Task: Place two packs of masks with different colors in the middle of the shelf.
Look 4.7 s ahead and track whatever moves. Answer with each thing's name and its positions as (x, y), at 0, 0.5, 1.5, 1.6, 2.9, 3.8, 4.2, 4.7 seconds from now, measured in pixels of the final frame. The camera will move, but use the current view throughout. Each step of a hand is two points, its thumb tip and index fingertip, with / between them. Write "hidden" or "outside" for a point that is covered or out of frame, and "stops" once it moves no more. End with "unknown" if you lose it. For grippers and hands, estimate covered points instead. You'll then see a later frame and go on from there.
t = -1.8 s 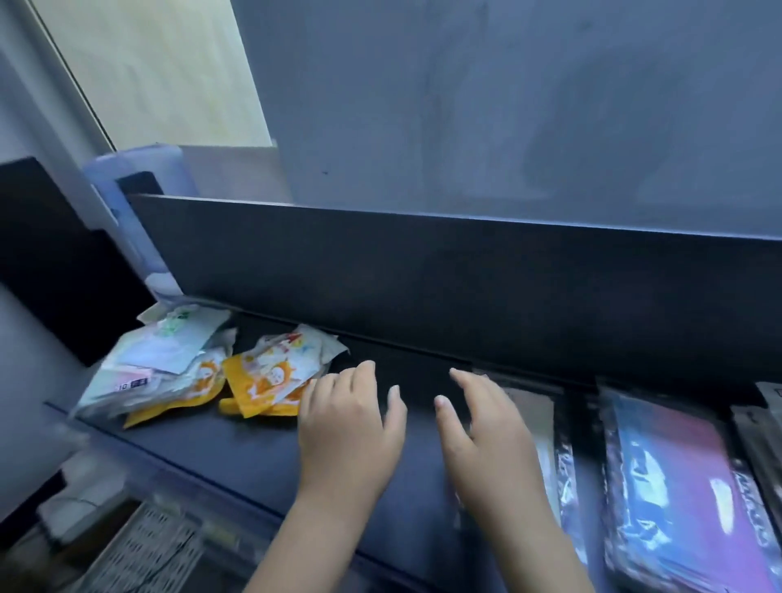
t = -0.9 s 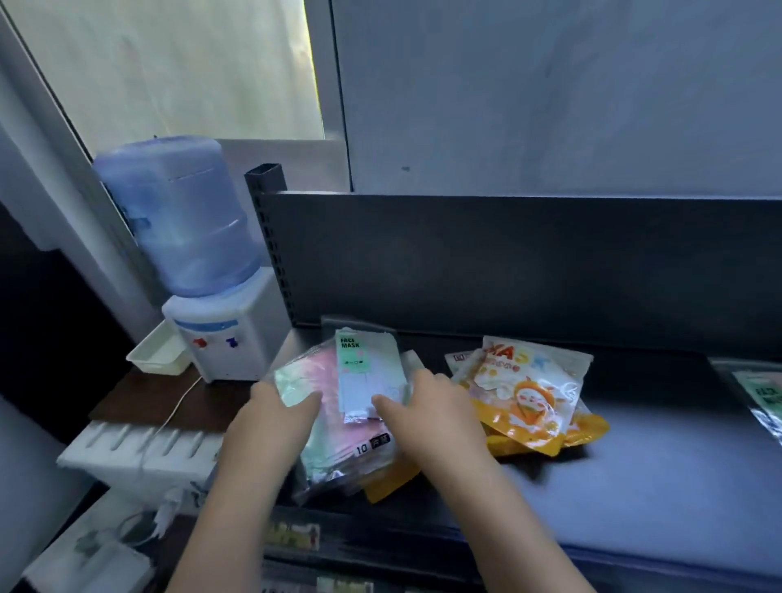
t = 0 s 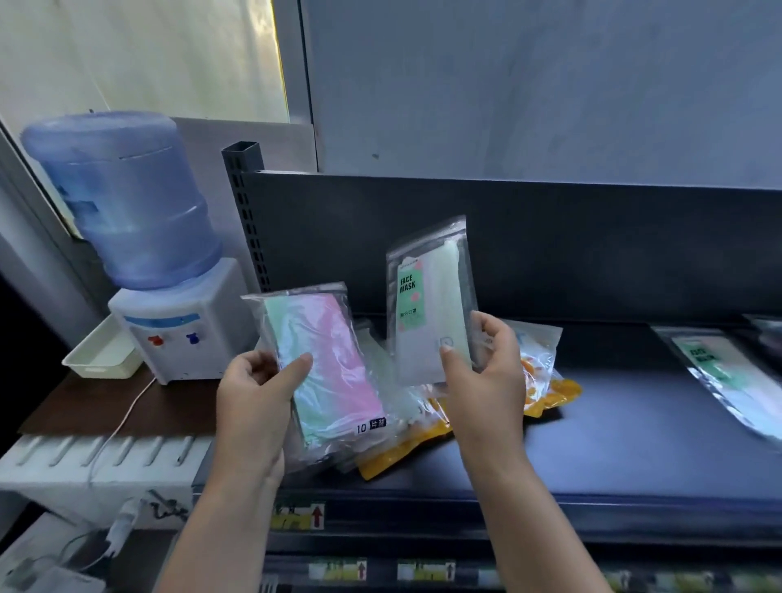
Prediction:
green-pink gradient mask pack: (320, 370) (449, 357) outside outside (677, 397) (648, 395) (654, 393) outside
pale white mask pack with green label: (430, 306) (543, 294) outside outside outside (719, 379) stops
left hand: (313, 354)/(287, 353) (401, 339)/(393, 329) (777, 379)/(765, 355) outside/(771, 353) (702, 396)/(678, 380) (695, 396)/(680, 377) (714, 393)/(703, 377) outside
right hand: (449, 345)/(469, 316) (567, 350)/(582, 322) outside outside outside outside outside outside

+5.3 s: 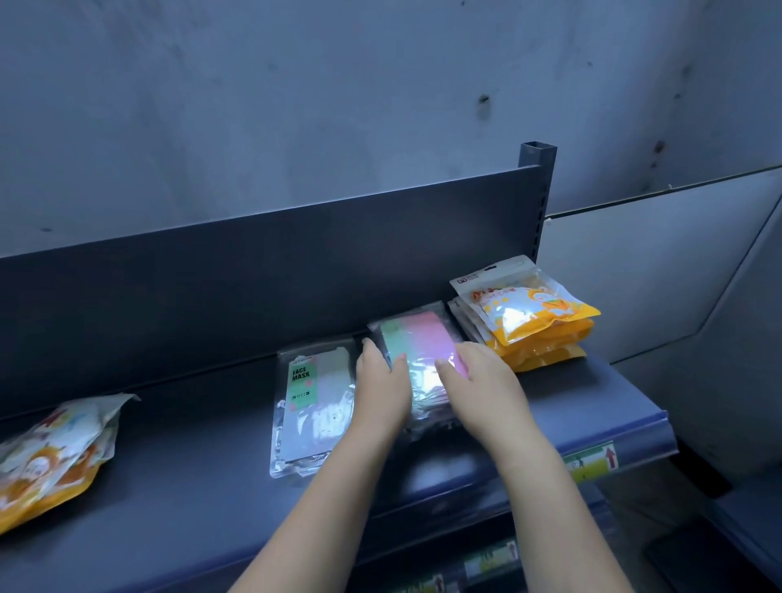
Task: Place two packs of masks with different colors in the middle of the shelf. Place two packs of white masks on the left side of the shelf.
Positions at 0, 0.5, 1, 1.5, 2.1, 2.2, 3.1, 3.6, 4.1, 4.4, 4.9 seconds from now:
green-pink gradient mask pack: (422, 359) (440, 352) stops
pastel white mask pack with green label: hidden hidden outside outside outside outside outside (43, 435) (228, 385) (244, 390) (267, 397)
greenish white mask pack with green label: hidden hidden outside outside outside outside outside (99, 419) (289, 362) (305, 390) (316, 394)
left hand: (398, 352)/(365, 337) (334, 356)/(304, 329) (142, 407)/(125, 388) outside outside outside outside outside (167, 362)/(193, 359) unknown
right hand: (442, 359)/(456, 380) (364, 355)/(372, 333) (140, 417)/(178, 368) outside outside outside outside (122, 438)/(119, 417) (313, 380)/(308, 359) (325, 398)/(318, 378) (341, 386)/(346, 356)

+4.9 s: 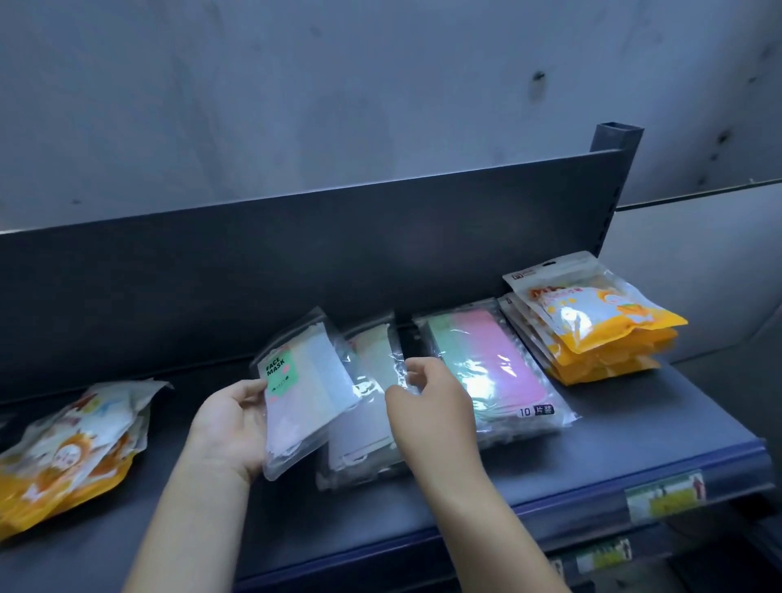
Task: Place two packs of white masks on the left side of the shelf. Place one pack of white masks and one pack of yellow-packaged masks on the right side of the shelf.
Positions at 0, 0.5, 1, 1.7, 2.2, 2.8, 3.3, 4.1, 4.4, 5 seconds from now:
pastel white mask pack with green label: (305, 391) (319, 410) (353, 399) (378, 389) stops
greenish white mask pack with green label: (369, 397) (377, 365) hidden hidden hidden hidden hidden hidden hidden hidden
left hand: (272, 388)/(294, 377) (287, 394)/(305, 383) (326, 381)/(332, 367) (326, 376)/(315, 344) (232, 383)/(211, 351) outside outside outside outside outside
right hand: (398, 391)/(401, 356) (386, 383)/(383, 356) (382, 399)/(384, 374) (351, 386)/(372, 351) (240, 399)/(266, 349) outside outside outside outside outside

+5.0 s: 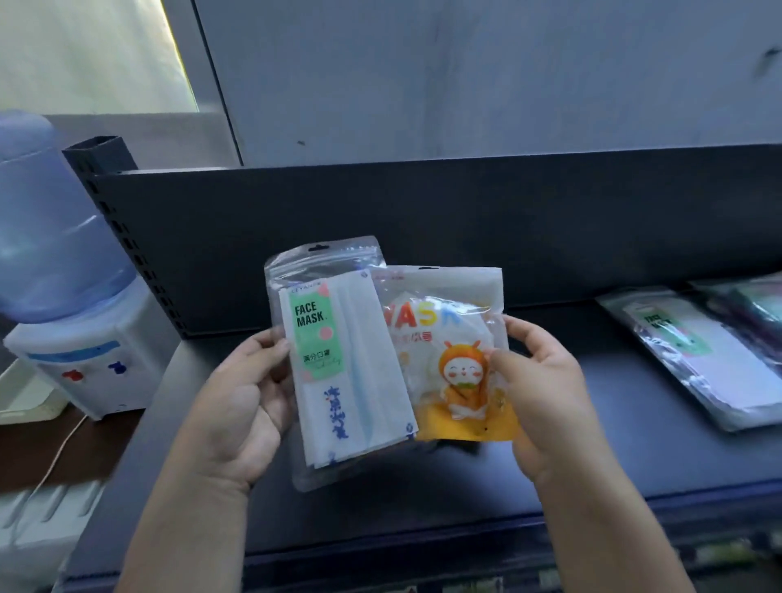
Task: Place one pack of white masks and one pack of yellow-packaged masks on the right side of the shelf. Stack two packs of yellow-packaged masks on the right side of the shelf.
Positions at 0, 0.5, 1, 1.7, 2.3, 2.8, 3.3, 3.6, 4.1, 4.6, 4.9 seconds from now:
white mask pack with blue lettering: (345, 364) (569, 348) (705, 364) (715, 361) stops
yellow cartoon mask pack: (450, 355) (692, 341) outside outside outside outside outside outside outside stops
left hand: (285, 349)/(301, 336) (532, 331)/(531, 320) (685, 342)/(681, 335) (653, 314)/(610, 323) outside outside outside outside outside outside/(768, 238) (681, 281)/(603, 270)
right hand: (484, 357)/(483, 321) (777, 341)/outside outside outside outside outside outside outside outside outside (731, 288)/(704, 258)

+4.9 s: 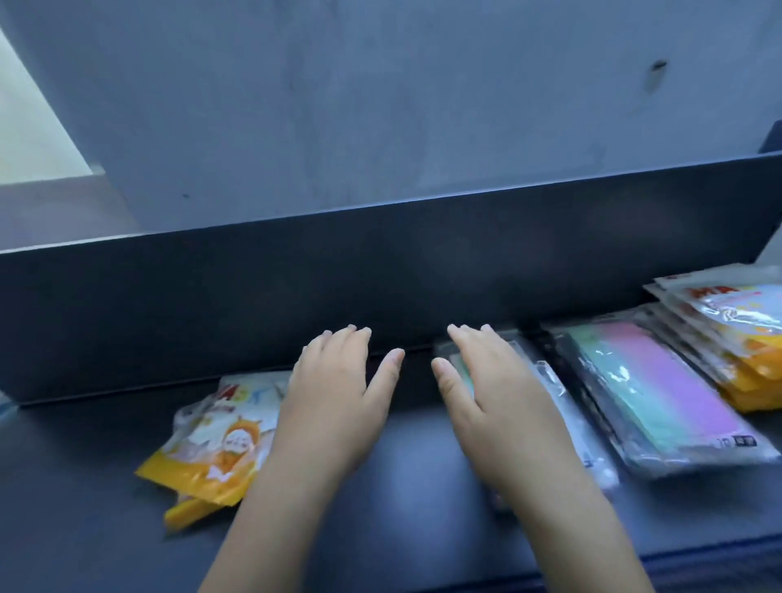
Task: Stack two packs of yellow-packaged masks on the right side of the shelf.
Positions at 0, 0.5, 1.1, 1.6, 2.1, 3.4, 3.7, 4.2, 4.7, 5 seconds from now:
yellow cartoon mask pack: (222, 440) (242, 433) (117, 414) (67, 425) (105, 399) hidden hidden hidden (698, 317) (776, 283)
yellow cartoon mask pack: (193, 509) (193, 509) (151, 484) (142, 455) (223, 379) hidden hidden outside outside outside
left hand: (398, 352)/(369, 332) (206, 425)/(178, 413) (47, 445)/(66, 424) (5, 436)/(17, 429) (25, 426)/(39, 388) unknown
right hand: (441, 359)/(449, 319) (248, 428)/(266, 404) (168, 449)/(178, 428) (160, 437)/(163, 431) (218, 412)/(229, 406) unknown

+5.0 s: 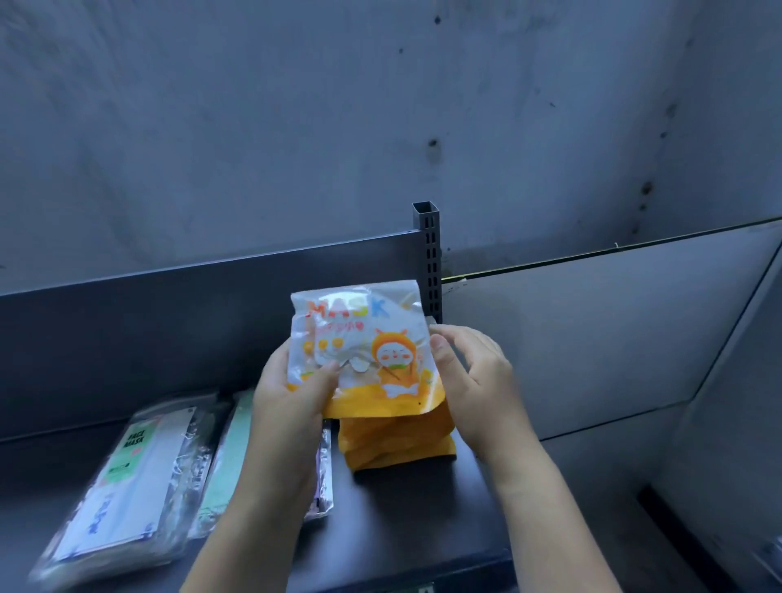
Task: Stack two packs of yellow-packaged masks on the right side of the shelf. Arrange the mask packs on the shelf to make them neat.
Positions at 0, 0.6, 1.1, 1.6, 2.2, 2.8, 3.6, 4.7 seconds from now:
white mask pack with blue lettering: (128, 483) (128, 483) (128, 483) (128, 483) (123, 484) (88, 501) (69, 506) outside
yellow cartoon mask pack: (364, 350) (388, 353) (378, 353) (410, 349) stops
left hand: (334, 369)/(331, 339) (351, 348)/(345, 353) (346, 349)/(335, 330) (231, 400)/(216, 371) (93, 453)/(98, 436) (54, 484)/(65, 442) (43, 481)/(58, 447) (78, 437)/(98, 397)
right hand: (439, 336)/(426, 332) (430, 341)/(438, 328) (397, 352)/(403, 332) (257, 394)/(282, 368) (104, 457)/(159, 424) (104, 455)/(153, 423) (91, 460)/(152, 422) (127, 432)/(176, 422)

